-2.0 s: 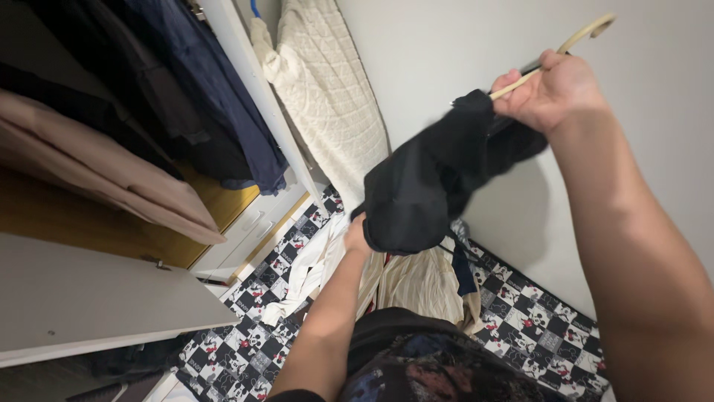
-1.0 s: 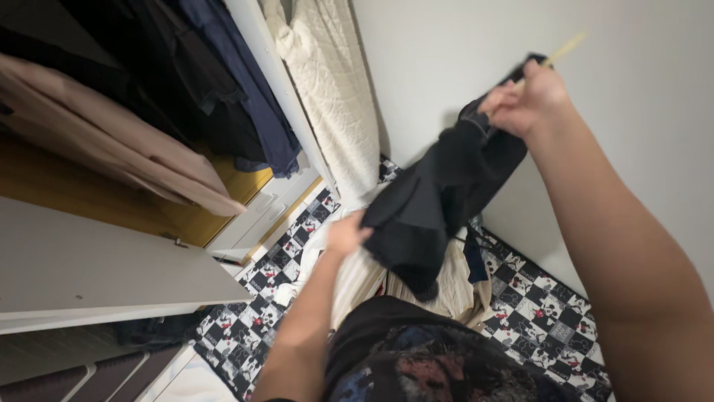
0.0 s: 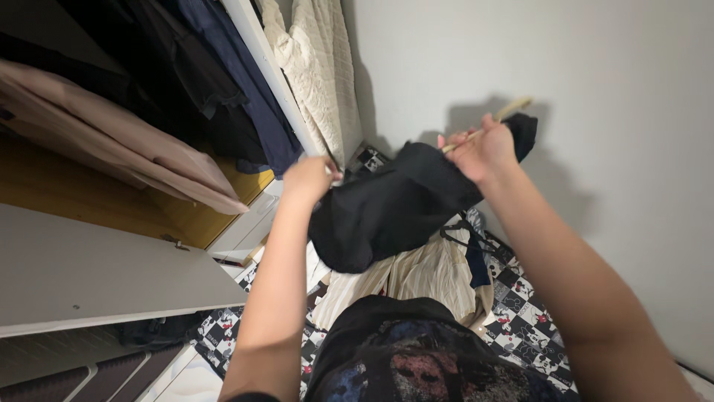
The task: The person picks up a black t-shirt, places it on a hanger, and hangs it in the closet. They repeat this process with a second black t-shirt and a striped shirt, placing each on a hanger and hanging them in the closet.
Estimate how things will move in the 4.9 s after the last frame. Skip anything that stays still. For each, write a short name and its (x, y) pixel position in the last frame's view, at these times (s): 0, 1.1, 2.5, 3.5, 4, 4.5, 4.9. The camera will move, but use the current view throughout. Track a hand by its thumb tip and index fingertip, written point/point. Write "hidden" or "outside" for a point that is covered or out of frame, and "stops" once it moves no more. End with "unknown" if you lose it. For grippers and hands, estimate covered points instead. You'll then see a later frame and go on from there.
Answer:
black t-shirt: (396, 203) (453, 181) (389, 202) (384, 238) (325, 201) (303, 187) (261, 159)
cream plastic hanger: (485, 126) (491, 132) (397, 113) (320, 190) (187, 167) (93, 95) outside
left hand: (344, 164)/(334, 162) (453, 204)/(465, 183) (383, 116)/(374, 107) (300, 189)/(292, 175) (162, 184)/(115, 156) (48, 116)/(2, 112) outside
right hand: (487, 118)/(472, 130) (480, 145)/(487, 160) (447, 155)/(448, 124) (365, 211)/(357, 202) (236, 184)/(235, 191) (120, 123)/(132, 133) (24, 69)/(48, 80)

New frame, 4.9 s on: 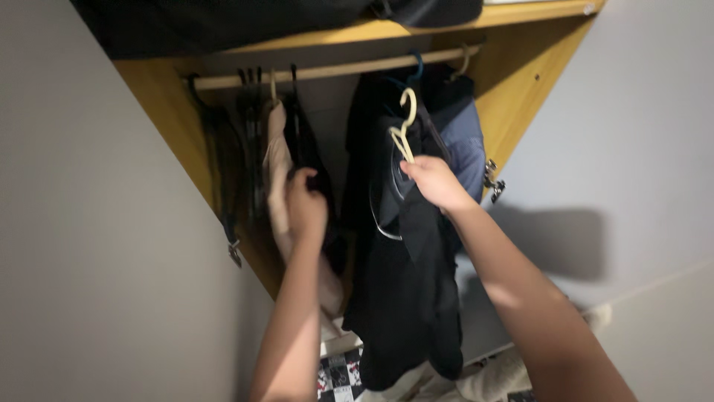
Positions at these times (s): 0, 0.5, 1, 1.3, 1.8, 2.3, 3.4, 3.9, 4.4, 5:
black t-shirt: (407, 268) (380, 217) (372, 208) (387, 205) (409, 196) (409, 196) hidden hidden hidden hidden
cream plastic hanger: (403, 136) (388, 111) (373, 95) (439, 94) hidden hidden hidden hidden hidden hidden
left hand: (310, 194)/(310, 172) (314, 193)/(306, 171) (381, 145)/(377, 121) (426, 149)/(427, 140) (463, 324)/(458, 297) outside/(490, 400) outside outside outside outside
right hand: (401, 163)/(405, 176) (387, 126)/(391, 136) (387, 132)/(393, 120) (443, 130)/(460, 115) (469, 364)/(477, 330) outside outside outside outside outside

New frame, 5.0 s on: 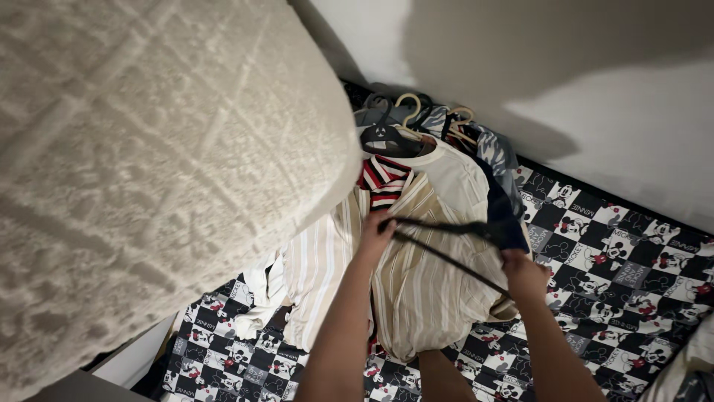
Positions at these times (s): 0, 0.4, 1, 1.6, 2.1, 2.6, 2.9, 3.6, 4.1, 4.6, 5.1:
black plastic hanger: (469, 240) (488, 208) (489, 233) (465, 205) (480, 172) (471, 182) (477, 181) (414, 172) (413, 254) (435, 299) outside
red, black and beige striped shirt: (379, 257) (386, 257) (396, 264) (389, 250) (401, 239) (403, 239) (404, 236) (397, 248) (396, 271) outside outside
left hand: (394, 221)/(388, 214) (438, 292)/(431, 276) (392, 280)/(385, 261) (434, 235)/(401, 221) (453, 265)/(456, 235) (411, 260)/(411, 235) (369, 211)/(355, 181) (371, 232)/(360, 209) (342, 224)/(348, 228) (349, 337)/(347, 296) (166, 361)/(191, 320)
right hand: (509, 253)/(513, 246) (487, 256)/(499, 246) (460, 258)/(470, 258) (471, 249)/(463, 251) (487, 227)/(480, 227) (468, 214)/(467, 207) (473, 221)/(469, 218) (452, 197)/(423, 212) (449, 242)/(454, 235) (483, 286)/(497, 273) outside/(495, 362)

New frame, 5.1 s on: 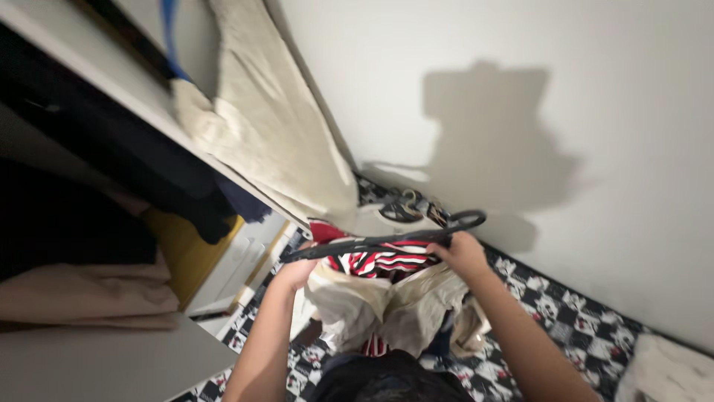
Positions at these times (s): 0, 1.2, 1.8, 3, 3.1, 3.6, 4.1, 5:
black plastic hanger: (385, 240) (442, 175) (428, 205) (572, 89) (570, 95) (555, 88) (450, 129) (508, 203)
red, black and beige striped shirt: (379, 279) (378, 256) (400, 265) (465, 270) (466, 272) (461, 275) (436, 288) (385, 309)
left hand: (325, 246)/(329, 242) (361, 212)/(372, 192) (376, 217)/(379, 209) (397, 232)/(413, 246) (417, 252)/(426, 249) (417, 260)/(431, 258) (432, 271)/(428, 242) (373, 280)/(372, 262)
right hand: (427, 250)/(436, 244) (444, 220)/(419, 197) (419, 222)/(420, 218) (577, 146)/(573, 146) (573, 151)/(570, 153) (558, 142)/(553, 145) (473, 195)/(450, 179) (483, 226)/(501, 201)

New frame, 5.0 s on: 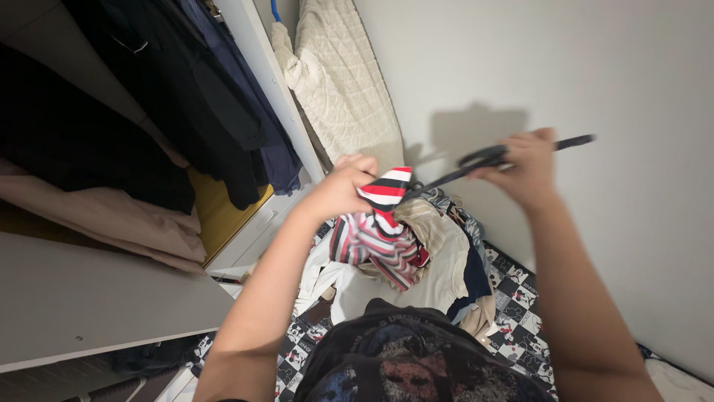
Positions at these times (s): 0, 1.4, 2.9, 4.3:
black plastic hanger: (485, 165) (363, 175) (388, 200) (511, 248)
red, black and beige striped shirt: (379, 234) (333, 256) (387, 243) (446, 249)
left hand: (373, 211)/(375, 196) (317, 191)/(284, 207) (362, 208)/(344, 208) (423, 238)/(417, 225)
right hand: (464, 182)/(480, 165) (366, 224)/(364, 214) (461, 193)/(467, 194) (537, 267)/(546, 275)

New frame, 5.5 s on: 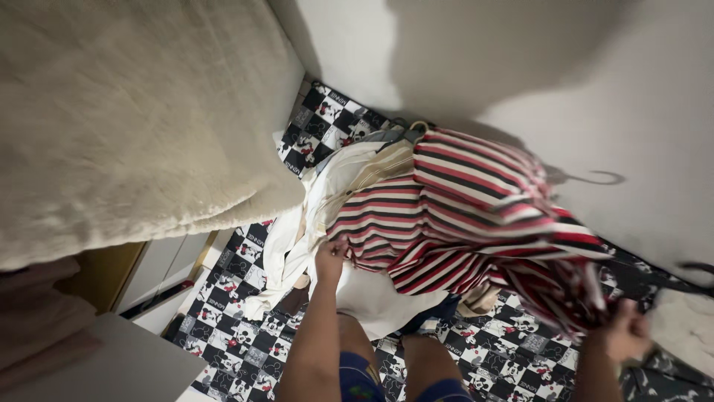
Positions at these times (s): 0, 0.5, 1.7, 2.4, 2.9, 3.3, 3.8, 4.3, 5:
black plastic hanger: (636, 285) outside outside outside outside outside outside outside outside
red, black and beige striped shirt: (469, 223) (568, 257) (578, 400) outside outside outside outside outside outside
left hand: (347, 243)/(342, 241) (358, 251)/(362, 255) (222, 289)/(254, 287) unknown
right hand: (637, 298)/(632, 308) outside outside outside outside outside outside/(352, 378) (596, 238)/(557, 208) outside

